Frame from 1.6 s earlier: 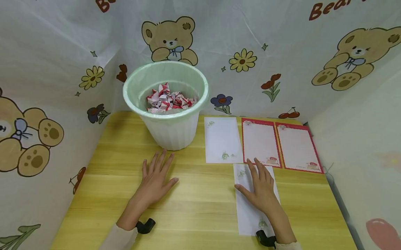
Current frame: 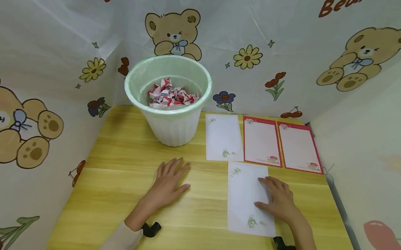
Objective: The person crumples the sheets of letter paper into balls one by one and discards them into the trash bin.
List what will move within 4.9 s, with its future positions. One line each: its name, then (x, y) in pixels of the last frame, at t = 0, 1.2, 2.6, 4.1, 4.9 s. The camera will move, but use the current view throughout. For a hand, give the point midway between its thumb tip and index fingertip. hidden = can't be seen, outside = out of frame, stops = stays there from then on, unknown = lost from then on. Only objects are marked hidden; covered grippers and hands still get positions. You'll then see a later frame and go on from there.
white letter paper with green print: (251, 199) (214, 186) (212, 184) (210, 167) (210, 170)
left hand: (191, 176) (203, 187) (200, 188) (193, 155) (194, 158)
right hand: (259, 194) (224, 180) (227, 187) (237, 158) (232, 164)

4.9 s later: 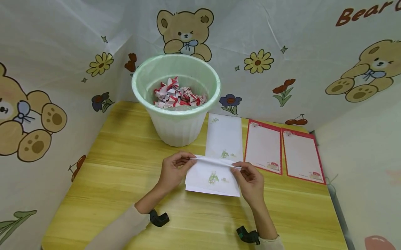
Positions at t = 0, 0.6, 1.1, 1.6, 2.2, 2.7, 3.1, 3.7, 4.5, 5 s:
white letter paper with green print: (214, 174) (213, 174) (214, 176) (208, 182) (209, 176) (211, 174) (207, 173) (213, 174) (216, 165) (213, 166)
left hand: (198, 161) (196, 162) (196, 164) (204, 171) (207, 165) (212, 167) (207, 164) (215, 169) stops
right hand: (236, 169) (236, 168) (238, 170) (219, 177) (217, 169) (221, 164) (220, 174) (223, 173) (231, 166) (227, 166)

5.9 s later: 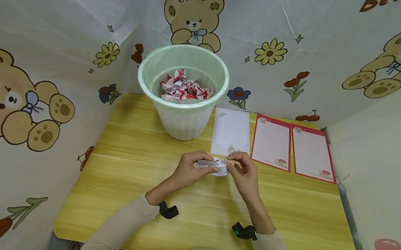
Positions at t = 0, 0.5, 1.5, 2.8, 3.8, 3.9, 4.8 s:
white letter paper with green print: (216, 167) (213, 162) (223, 152) (212, 164) (215, 166) stops
left hand: (218, 169) (216, 162) (214, 156) (215, 164) stops
right hand: (230, 162) (223, 167) (233, 162) (220, 164) (225, 170) (226, 171) (224, 167)

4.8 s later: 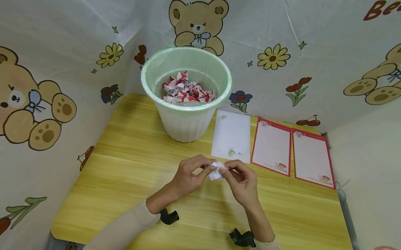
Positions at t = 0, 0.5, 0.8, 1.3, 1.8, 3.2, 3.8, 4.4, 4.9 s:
white letter paper with green print: (216, 171) (219, 172) (218, 172) (214, 168) (215, 169) (216, 168) (213, 146) (203, 136) (204, 136)
left hand: (219, 168) (222, 175) (223, 174) (214, 168) (213, 165) (217, 166) (210, 143) (199, 132) (200, 132)
right hand: (225, 170) (228, 171) (227, 174) (220, 172) (227, 174) (225, 171) (230, 162) (241, 109) (231, 77)

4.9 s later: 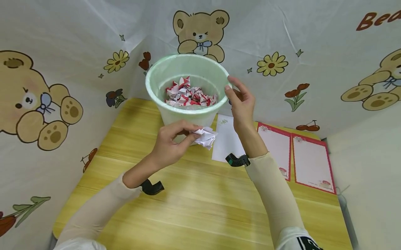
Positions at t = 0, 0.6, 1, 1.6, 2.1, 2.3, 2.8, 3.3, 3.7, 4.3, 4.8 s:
white letter paper with green print: (205, 138) (201, 123) (196, 97) (196, 81) (192, 84) (200, 91) stops
left hand: (201, 134) (195, 118) (191, 93) (195, 74) (195, 73) (193, 72) (190, 78) (184, 98) (184, 128) (189, 145) (194, 150)
right hand: (231, 82) (230, 82) (230, 82) (230, 83) (231, 83) (231, 83) (231, 83) (238, 106) (245, 134) (246, 140) (245, 146)

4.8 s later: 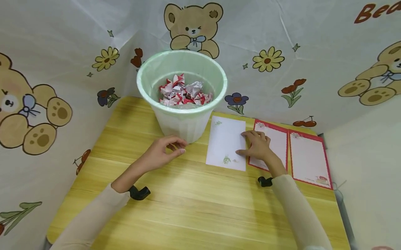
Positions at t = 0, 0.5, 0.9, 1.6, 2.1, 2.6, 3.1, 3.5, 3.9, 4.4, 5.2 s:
white letter paper with green print: (227, 143) (219, 158) (215, 170) (215, 173) (217, 172) (216, 169) (222, 162) (223, 162) (221, 161) (219, 164) (219, 163)
left hand: (189, 149) (200, 160) (205, 169) (204, 171) (204, 168) (206, 160) (208, 154) (208, 149) (206, 147) (204, 151) (203, 149)
right hand: (242, 144) (235, 159) (232, 171) (231, 173) (232, 172) (234, 168) (244, 154) (248, 150) (248, 151) (244, 157) (243, 156)

